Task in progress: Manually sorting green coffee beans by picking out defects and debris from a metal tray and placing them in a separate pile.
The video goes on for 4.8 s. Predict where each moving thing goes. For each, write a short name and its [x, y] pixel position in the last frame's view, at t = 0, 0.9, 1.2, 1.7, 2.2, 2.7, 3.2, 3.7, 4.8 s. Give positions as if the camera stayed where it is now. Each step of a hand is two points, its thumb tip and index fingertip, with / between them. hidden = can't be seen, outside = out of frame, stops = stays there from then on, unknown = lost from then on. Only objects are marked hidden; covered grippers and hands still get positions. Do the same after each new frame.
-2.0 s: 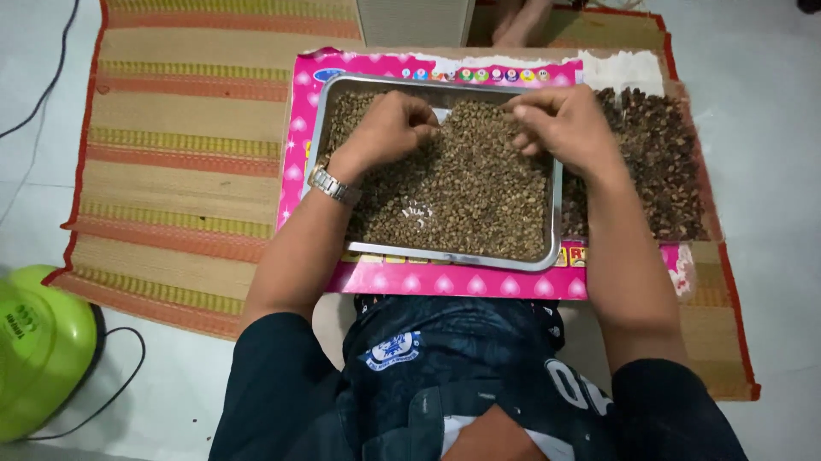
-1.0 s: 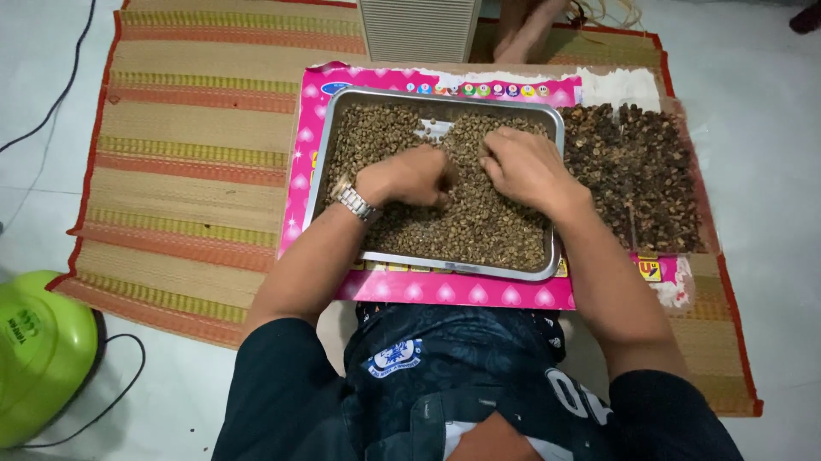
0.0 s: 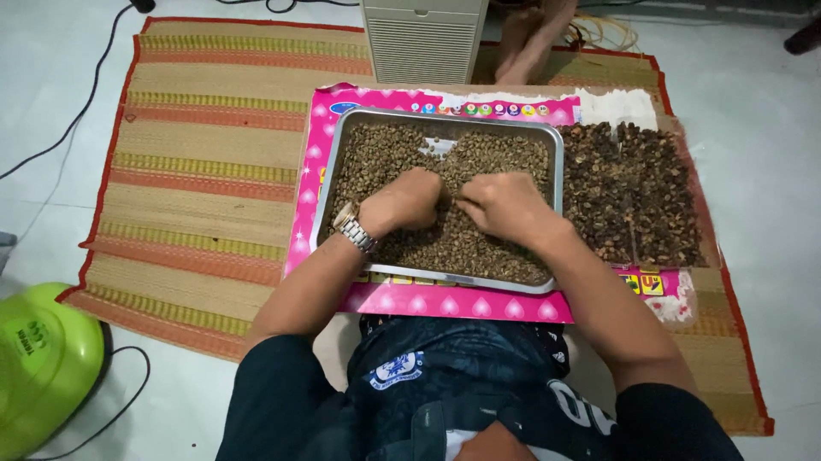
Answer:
small handful of coffee beans: hidden [465, 157] [464, 163] [465, 169] [465, 174] hidden hidden hidden hidden
left hand: [432, 213]/[431, 211] [443, 100]/[484, 138] [451, 103]/[486, 142] [461, 110]/[493, 149] [464, 112]/[504, 152] [466, 116]/[493, 142] [452, 124]/[448, 133] [427, 163]/[421, 167] [419, 153]/[413, 149]
right hand: [467, 203]/[469, 201] [484, 165]/[476, 149] [484, 163]/[473, 154] [479, 164]/[481, 161] [472, 169]/[462, 164] [470, 168]/[479, 166] [636, 165]/[629, 166] [596, 161]/[603, 141] [470, 185]/[464, 190]

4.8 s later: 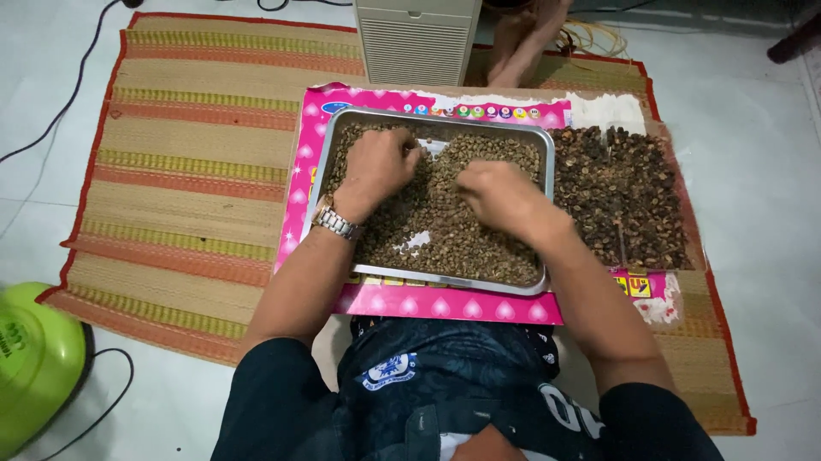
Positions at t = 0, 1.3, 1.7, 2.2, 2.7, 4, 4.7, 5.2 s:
left hand: [415, 154]/[410, 150] [457, 199]/[463, 187] [447, 160]/[466, 146] [418, 160]/[416, 154] [471, 174]/[466, 181] [472, 197]/[464, 194] [441, 97]/[484, 129] [448, 98]/[483, 129]
right hand: [468, 187]/[461, 191] [499, 152]/[483, 141] [523, 146]/[510, 128] [496, 191]/[494, 189] [504, 161]/[502, 159] [503, 143]/[498, 138] [490, 149]/[480, 145] [468, 172]/[460, 167]

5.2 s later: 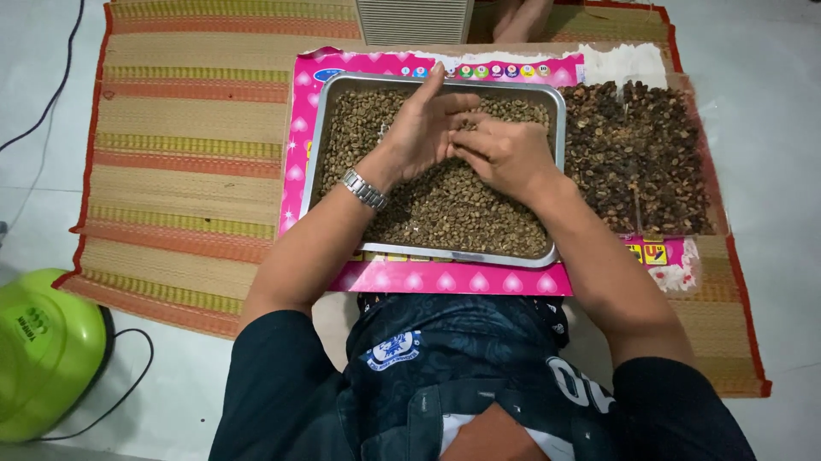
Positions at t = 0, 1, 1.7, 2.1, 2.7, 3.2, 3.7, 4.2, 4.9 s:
left hand: [437, 64]/[480, 97] [451, 90]/[450, 99] [379, 134]/[373, 131] [381, 99]/[391, 101] [453, 140]/[454, 134] [472, 127]/[473, 125] [474, 124]/[473, 132] [476, 118]/[477, 128] [410, 92]/[412, 96]
right hand: [464, 145]/[456, 140] [617, 128]/[616, 125] [483, 136]/[486, 127] [482, 137]/[482, 128] [481, 126]/[480, 114] [477, 132]/[474, 119] [480, 127]/[479, 121] [491, 121]/[490, 122] [586, 97]/[578, 77]

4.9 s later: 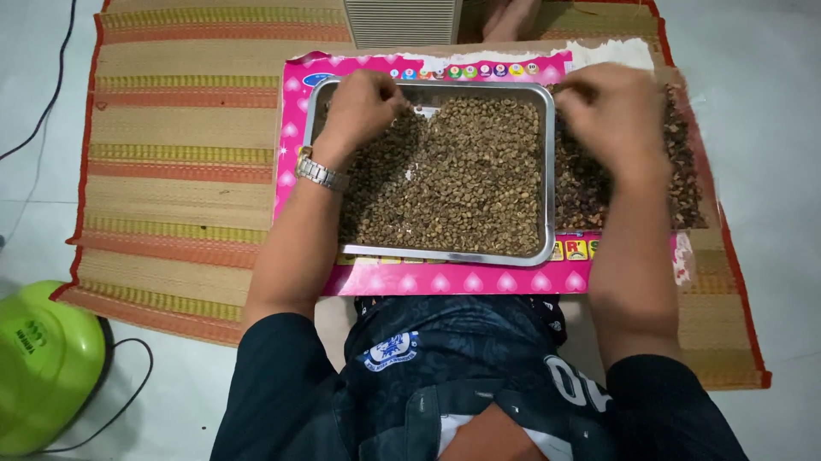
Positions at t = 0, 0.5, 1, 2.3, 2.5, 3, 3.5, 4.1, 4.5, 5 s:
left hand: [398, 102]/[400, 106] [429, 151]/[422, 149] [434, 167]/[441, 159] [432, 65]/[473, 98] [418, 63]/[468, 102] [431, 66]/[475, 99] [455, 118]/[445, 98] [451, 174]/[445, 162] [433, 164]/[434, 154] [442, 171]/[436, 161]
right hand: [572, 102]/[563, 83] [461, 145]/[462, 145] [464, 139]/[463, 135] [494, 115]/[484, 98] [475, 129]/[469, 119] [463, 147]/[459, 143] [561, 105]/[571, 108] [530, 137]/[526, 131] [433, 225]/[431, 210] [423, 216]/[432, 209]

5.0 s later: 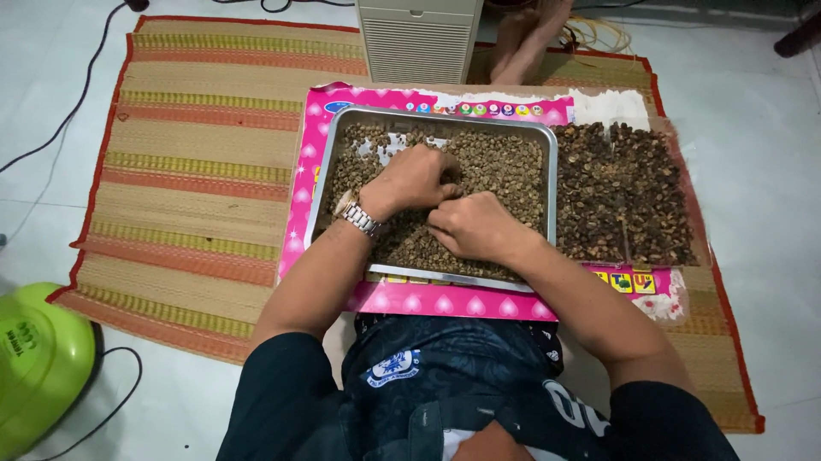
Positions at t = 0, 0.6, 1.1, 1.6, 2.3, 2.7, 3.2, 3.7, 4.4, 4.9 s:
left hand: [455, 189]/[449, 179] [450, 191]/[447, 179] [452, 193]/[445, 185] [446, 190]/[444, 178] [443, 196]/[439, 193] [441, 198]/[433, 193] [437, 199]/[431, 194] [440, 202]/[432, 195] [438, 181]/[435, 177] [437, 183]/[430, 177]
right hand: [434, 230]/[443, 225] [434, 240]/[441, 227] [437, 236]/[444, 231] [447, 224]/[452, 216] [467, 196]/[476, 195] [467, 198]/[474, 195] [466, 199]/[474, 197] [468, 193]/[479, 195] [460, 204]/[475, 194] [439, 246]/[444, 238]

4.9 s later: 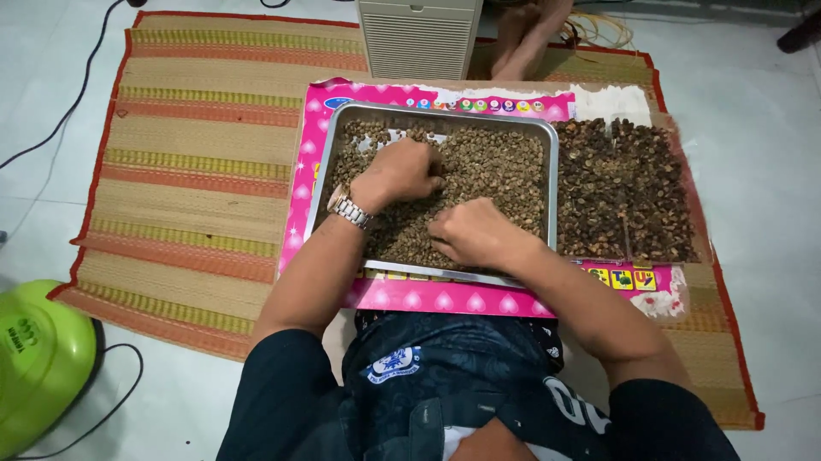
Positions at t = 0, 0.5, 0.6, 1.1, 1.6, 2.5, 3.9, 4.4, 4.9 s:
left hand: [437, 181]/[430, 175] [437, 184]/[431, 180] [436, 183]/[430, 181] [439, 187]/[430, 184] [437, 186]/[430, 183] [435, 186]/[428, 181] [420, 165]/[417, 160] [426, 183]/[418, 177] [423, 184]/[415, 182]
right hand: [439, 245]/[444, 236] [437, 232]/[439, 223] [435, 233]/[438, 223] [430, 247]/[439, 230] [430, 246]/[445, 231] [442, 233]/[450, 230] [446, 209]/[449, 198] stops

